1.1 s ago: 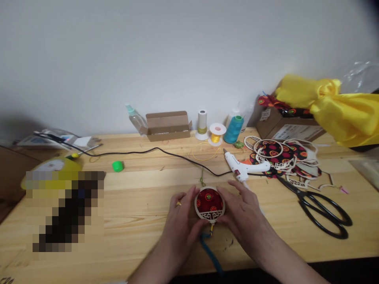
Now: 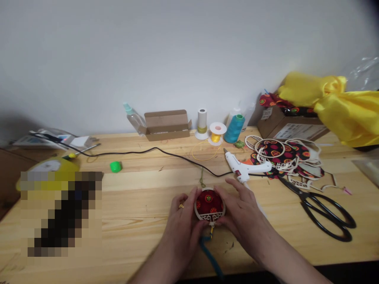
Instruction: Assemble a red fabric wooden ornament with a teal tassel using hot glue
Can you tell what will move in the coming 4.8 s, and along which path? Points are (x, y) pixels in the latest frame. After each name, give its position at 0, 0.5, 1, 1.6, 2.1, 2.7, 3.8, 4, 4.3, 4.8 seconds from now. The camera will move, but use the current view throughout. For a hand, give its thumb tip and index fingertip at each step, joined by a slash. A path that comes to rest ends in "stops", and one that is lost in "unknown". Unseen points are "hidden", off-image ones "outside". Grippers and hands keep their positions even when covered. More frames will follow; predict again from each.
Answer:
white hot glue gun with black cord: (240, 167) (240, 167) (240, 167) (240, 167) (240, 167) (240, 167) (238, 168) (237, 167) (233, 160) (232, 161)
left hand: (199, 217)/(199, 187) (199, 216)/(203, 187) (199, 217)/(201, 186) (196, 210)/(200, 187) (194, 213)/(196, 188) (198, 215)/(197, 189) (194, 210)/(189, 189) stops
right hand: (219, 213)/(212, 189) (219, 214)/(213, 188) (219, 214)/(213, 188) (220, 215)/(214, 188) (223, 211)/(219, 188) (221, 215)/(214, 188) (256, 170)/(243, 164) (253, 168)/(242, 166) (257, 165)/(242, 161) (249, 164)/(233, 159)

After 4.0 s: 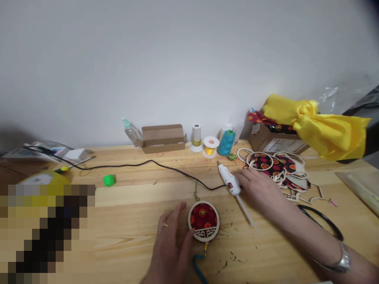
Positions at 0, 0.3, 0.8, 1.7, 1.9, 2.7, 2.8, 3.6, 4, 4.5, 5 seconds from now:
white hot glue gun with black cord: (230, 180) (226, 173) (226, 174) (229, 193) (230, 188) (231, 187) (228, 187) stops
left hand: (187, 227)/(183, 204) (187, 228)/(184, 204) (185, 227)/(183, 205) (187, 153)/(187, 156) (181, 148)/(183, 147) (197, 159)/(197, 162) (198, 159)/(199, 162) (192, 235)/(190, 210) (198, 236)/(190, 203) stops
right hand: (245, 182)/(235, 179) (248, 178)/(235, 174) (241, 177)/(226, 172) (238, 189)/(226, 186) (241, 185)/(227, 180) (240, 183)/(226, 182) (234, 182)/(223, 182) (219, 234)/(214, 207) (214, 236)/(209, 203) stops

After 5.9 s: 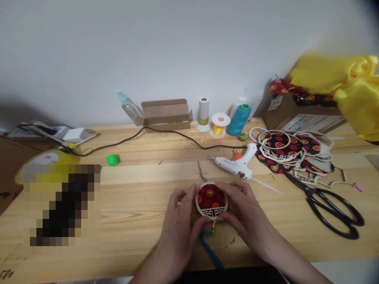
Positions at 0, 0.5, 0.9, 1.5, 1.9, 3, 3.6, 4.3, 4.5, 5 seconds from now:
left hand: (203, 212)/(198, 183) (202, 212)/(202, 186) (203, 210)/(205, 184) (204, 210)/(207, 185) (204, 210)/(207, 185) (205, 211)/(207, 185) (207, 212)/(209, 186) (165, 195)/(190, 195) (170, 196)/(197, 197) (176, 208)/(197, 198)
right hand: (220, 210)/(216, 185) (220, 210)/(216, 185) (220, 210)/(215, 184) (219, 209)/(206, 184) (218, 207)/(207, 184) (222, 209)/(214, 188) (221, 210)/(215, 187) (252, 180)/(235, 182) (251, 180)/(234, 182) (250, 188)/(233, 182)

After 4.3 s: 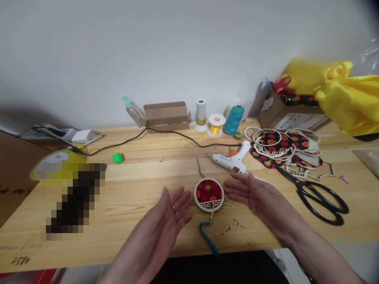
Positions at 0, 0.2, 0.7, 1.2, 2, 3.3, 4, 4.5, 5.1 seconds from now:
left hand: (167, 186)/(189, 188) (170, 186)/(195, 189) (176, 195)/(195, 190) (200, 203)/(193, 173) (201, 204)/(197, 176) (201, 203)/(198, 177) (190, 198)/(181, 177) stops
right hand: (244, 172)/(230, 176) (243, 173)/(229, 176) (242, 179)/(228, 176) (219, 201)/(212, 178) (219, 201)/(212, 179) (217, 203)/(212, 180) (208, 211)/(210, 176) (207, 208)/(208, 169) (209, 207)/(203, 166)

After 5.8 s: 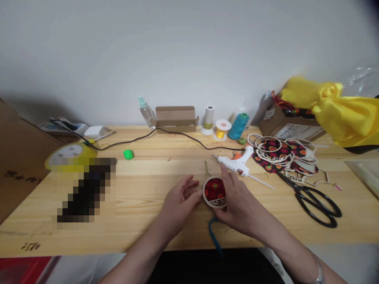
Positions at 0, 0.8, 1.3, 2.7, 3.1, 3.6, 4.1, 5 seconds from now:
round red fabric wooden ornament with teal tassel: (215, 192) (222, 165) (222, 170) (223, 172) (222, 172) (213, 161) (211, 159) (208, 157)
left hand: (203, 190)/(194, 176) (220, 157)/(223, 160) (218, 164)/(224, 161) (220, 176)/(224, 161) (221, 178)/(222, 165) (213, 163)/(211, 153) (214, 163)/(210, 153) (211, 161)/(208, 149)
right hand: (219, 204)/(219, 164) (224, 158)/(224, 148) (224, 155)/(219, 160) (220, 156)/(222, 163) (220, 153)/(220, 163) (223, 148)/(223, 168) (215, 167)/(224, 177) (213, 177)/(217, 185)

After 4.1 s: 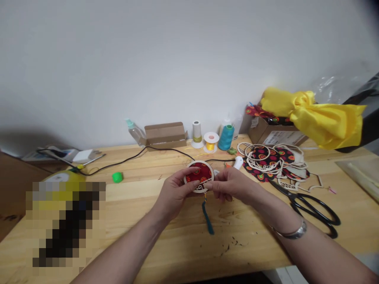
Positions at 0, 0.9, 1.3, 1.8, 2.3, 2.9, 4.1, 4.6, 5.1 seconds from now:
round red fabric wooden ornament with teal tassel: (199, 177) (196, 175) (197, 175) (198, 176) (197, 176) (205, 184) (209, 188) stops
left hand: (201, 182)/(198, 170) (198, 179)/(196, 166) (199, 180)/(197, 168) (200, 182)/(198, 168) (199, 182)/(197, 168) (206, 191)/(206, 176) (209, 195)/(211, 182) (210, 194)/(212, 184) (209, 193)/(199, 163)
right hand: (202, 186)/(214, 195) (202, 196)/(207, 204) (200, 186)/(211, 194) (201, 187)/(210, 193) (200, 187)/(211, 195) (213, 170)/(206, 175) (213, 174)/(211, 183) (213, 179)/(213, 185) (214, 178)/(215, 184)

